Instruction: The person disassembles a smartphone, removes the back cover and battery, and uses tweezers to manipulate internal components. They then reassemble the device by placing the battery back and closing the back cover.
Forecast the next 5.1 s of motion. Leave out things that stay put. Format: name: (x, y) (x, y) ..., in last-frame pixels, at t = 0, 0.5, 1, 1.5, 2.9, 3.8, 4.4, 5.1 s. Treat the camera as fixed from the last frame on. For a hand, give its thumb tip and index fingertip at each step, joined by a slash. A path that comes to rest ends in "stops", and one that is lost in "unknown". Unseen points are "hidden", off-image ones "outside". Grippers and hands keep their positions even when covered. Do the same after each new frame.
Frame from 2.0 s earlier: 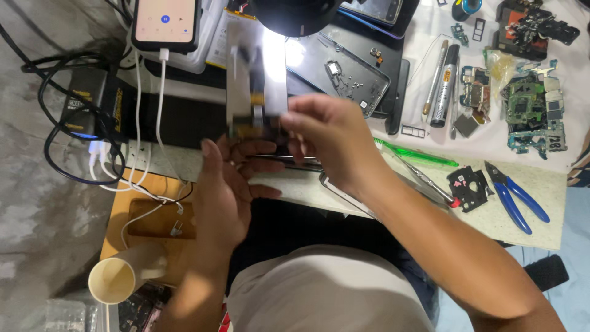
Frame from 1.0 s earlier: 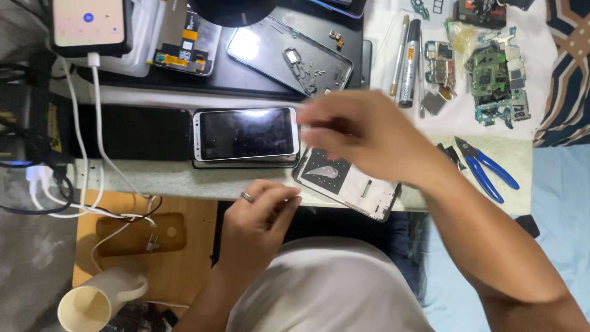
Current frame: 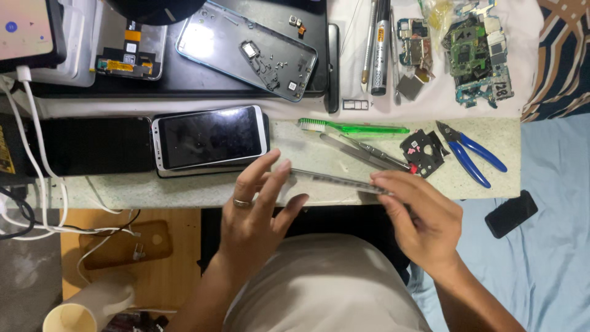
silver phone midframe: (336, 181) (342, 164) (348, 170) (350, 178) (377, 155) (364, 88) (390, 96) (376, 107)
left hand: (307, 197)/(291, 166) (312, 194)/(298, 184) (325, 182)/(329, 179) (329, 178)/(336, 180) (353, 138)/(358, 106) (342, 99)/(352, 72) (350, 91)/(351, 63) (338, 81)/(350, 74)
right hand: (384, 194)/(383, 177) (391, 172)/(388, 158) (393, 173)/(381, 167) (389, 181)/(372, 181) (373, 213)/(384, 201) (352, 145)/(364, 133) (392, 164)/(431, 111) (375, 165)/(391, 124)

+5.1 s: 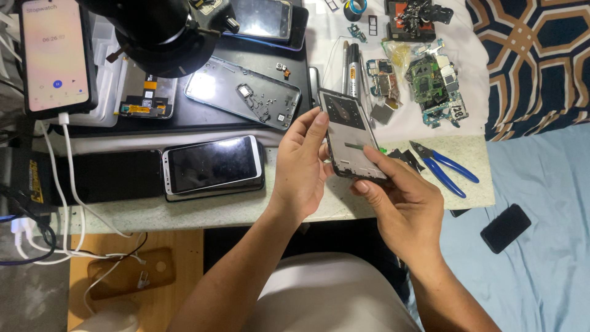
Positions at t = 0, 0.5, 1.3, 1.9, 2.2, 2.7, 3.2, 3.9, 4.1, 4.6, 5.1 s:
silver phone midframe: (351, 136) (346, 142) (426, 60) (455, 109) (446, 121) (438, 122) (415, 107) (380, 47) (348, 43) (335, 56) (331, 65)
long flat black tool: (313, 88) (313, 88) (313, 88) (313, 88) (313, 88) (313, 88) (319, 94) (326, 100) (333, 88) (325, 112) (308, 130)
black and silver marker: (354, 72) (354, 72) (354, 72) (354, 72) (371, 49) (377, 76) (372, 85) stops
thin wooden and metal tool: (345, 67) (345, 67) (345, 67) (356, 60) (361, 58) (367, 54) (357, 76) stops
left hand: (319, 117)/(330, 110) (339, 156)/(330, 124) (346, 164)/(354, 143) (351, 78)/(348, 71) (367, 86)/(357, 76) (369, 86)/(363, 79) (338, 82)/(335, 70) (359, 118)/(359, 90) (338, 130)/(339, 106) (319, 142)/(321, 125) (309, 158)/(303, 164)
right hand: (358, 186)/(368, 149) (343, 208)/(363, 164) (458, 97)/(419, 93) (470, 162)/(448, 141) (459, 172)/(441, 151) (452, 171)/(433, 151) (433, 155)/(412, 135) (412, 62)/(387, 73) (363, 50)/(352, 67) (321, 88)/(346, 68) (325, 91)/(343, 73)

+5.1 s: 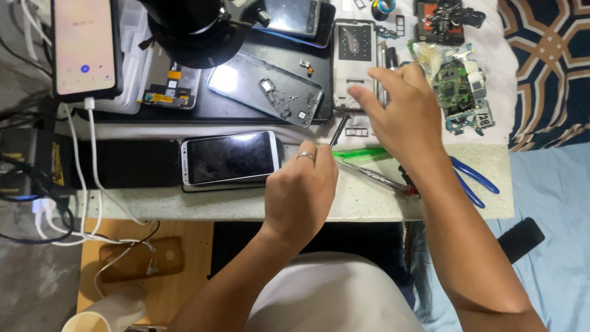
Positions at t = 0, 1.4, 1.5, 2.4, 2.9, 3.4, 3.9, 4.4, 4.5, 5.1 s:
long flat black tool: (337, 132) (427, 180) (434, 173) (424, 180) stops
white-bezel phone screen: (230, 158) (230, 158) (230, 158) (230, 158) (230, 158) (229, 159) (220, 149) (233, 130) (239, 131) (239, 125)
left hand: (329, 159)/(323, 165) (302, 206)/(292, 201) (302, 205)/(292, 201) (302, 208)/(293, 203) (305, 218)/(290, 205) (304, 219)/(292, 206) (307, 217)/(290, 203) (303, 220)/(279, 188) stops
right hand: (349, 94)/(367, 78) (440, 193)/(439, 182) (457, 189)/(458, 177) (462, 175)/(468, 178) (320, 202)/(314, 192) (261, 183)/(251, 149) (256, 162)/(253, 144) (272, 130)/(273, 126) (277, 127)/(276, 127) (279, 131)/(279, 126)

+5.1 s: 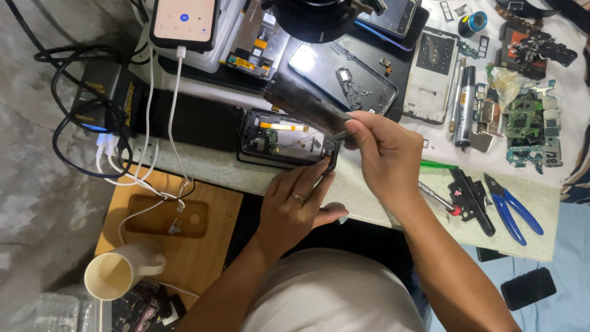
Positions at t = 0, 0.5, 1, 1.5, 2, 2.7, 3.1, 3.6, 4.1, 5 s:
white-bezel phone screen: (309, 106) (301, 113) (308, 114) (303, 117) (292, 124) (286, 134) (286, 140) (289, 134) stops
blue gradient smartphone: (388, 39) (388, 39) (388, 39) (388, 39) (388, 39) (388, 39) (388, 39) (388, 39) (361, 19) (404, 87)
dark smartphone: (388, 16) (388, 16) (388, 16) (388, 16) (388, 16) (388, 16) (388, 16) (388, 16) (381, 2) (407, 76)
small green circuit board: (271, 139) (271, 139) (271, 139) (272, 135) (264, 145) (264, 153) (263, 158) stops
left hand: (345, 209)/(328, 174) (341, 204)/(324, 173) (281, 144)/(258, 140) (277, 143)/(262, 144) (262, 146)/(258, 140) (237, 152)/(234, 146) (245, 166)/(234, 154) (257, 172)/(235, 159) (349, 213)/(337, 201) (384, 164)/(378, 123)
right hand: (350, 121)/(350, 116) (345, 132)/(347, 121) (350, 134)/(351, 124) (345, 138)/(348, 128) (329, 143)/(334, 130) (315, 158)/(318, 142) (312, 174)/(323, 146) (324, 177)/(337, 146) (373, 29)/outside (417, 120)/(432, 84)

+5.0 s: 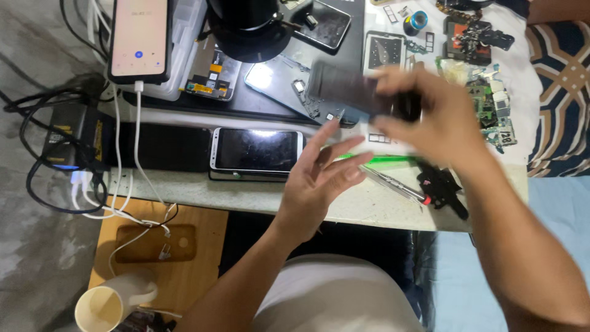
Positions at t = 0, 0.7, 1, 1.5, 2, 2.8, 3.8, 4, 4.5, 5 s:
blue gradient smartphone: (361, 97) (333, 182) (331, 194) (352, 208) (354, 195) (337, 199) (346, 194) stops
dark smartphone: (360, 88) (344, 112) (341, 27) (334, 29) stops
left hand: (348, 170)/(341, 133) (322, 186)/(331, 189) (322, 193)/(328, 198) (345, 204)/(349, 190) (362, 206)/(351, 171) (344, 214)/(327, 165) (347, 198)/(355, 153) (345, 196)/(354, 153) (347, 196)/(352, 151) (349, 199)/(353, 150)
right hand: (376, 126)/(384, 91) (354, 141)/(372, 112) (337, 46)/(355, 26) (354, 93)/(364, 69) (363, 235)/(364, 188) (332, 254)/(348, 193) (520, 25)/(531, 25) (506, 33)/(510, 28) (520, 38)/(519, 34) (516, 26)/(515, 25)

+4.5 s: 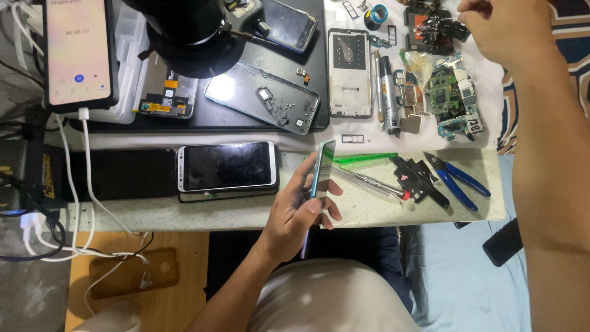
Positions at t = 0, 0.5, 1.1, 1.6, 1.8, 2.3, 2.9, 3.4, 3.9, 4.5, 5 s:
blue gradient smartphone: (317, 196) (318, 196) (318, 197) (320, 200) (323, 197) (329, 199) (329, 200) (330, 200) (329, 199) (324, 196) (329, 192)
SIM ejector pin: hidden hidden hidden hidden (361, 156) (352, 157) (352, 157) (353, 158) (346, 160) (346, 155) (356, 154)
left hand: (318, 200)/(321, 152) (321, 203)/(321, 150) (324, 203)/(322, 151) (327, 204)/(322, 154) (332, 203)/(320, 152) (339, 204)/(323, 153) (340, 204)/(322, 153) (341, 205)/(322, 152) (342, 204)/(322, 153) (336, 205)/(320, 152) (348, 201)/(316, 147)
right hand: (472, 19)/(471, 15) (468, 7)/(466, 6) (469, 1)/outside (446, 59)/(434, 59) (381, 146)/(388, 137) (370, 159)/(373, 151) (368, 160)/(372, 153) (365, 161)/(369, 155) (357, 164)/(355, 154) (355, 155)/(352, 151) (368, 154)/(370, 147)

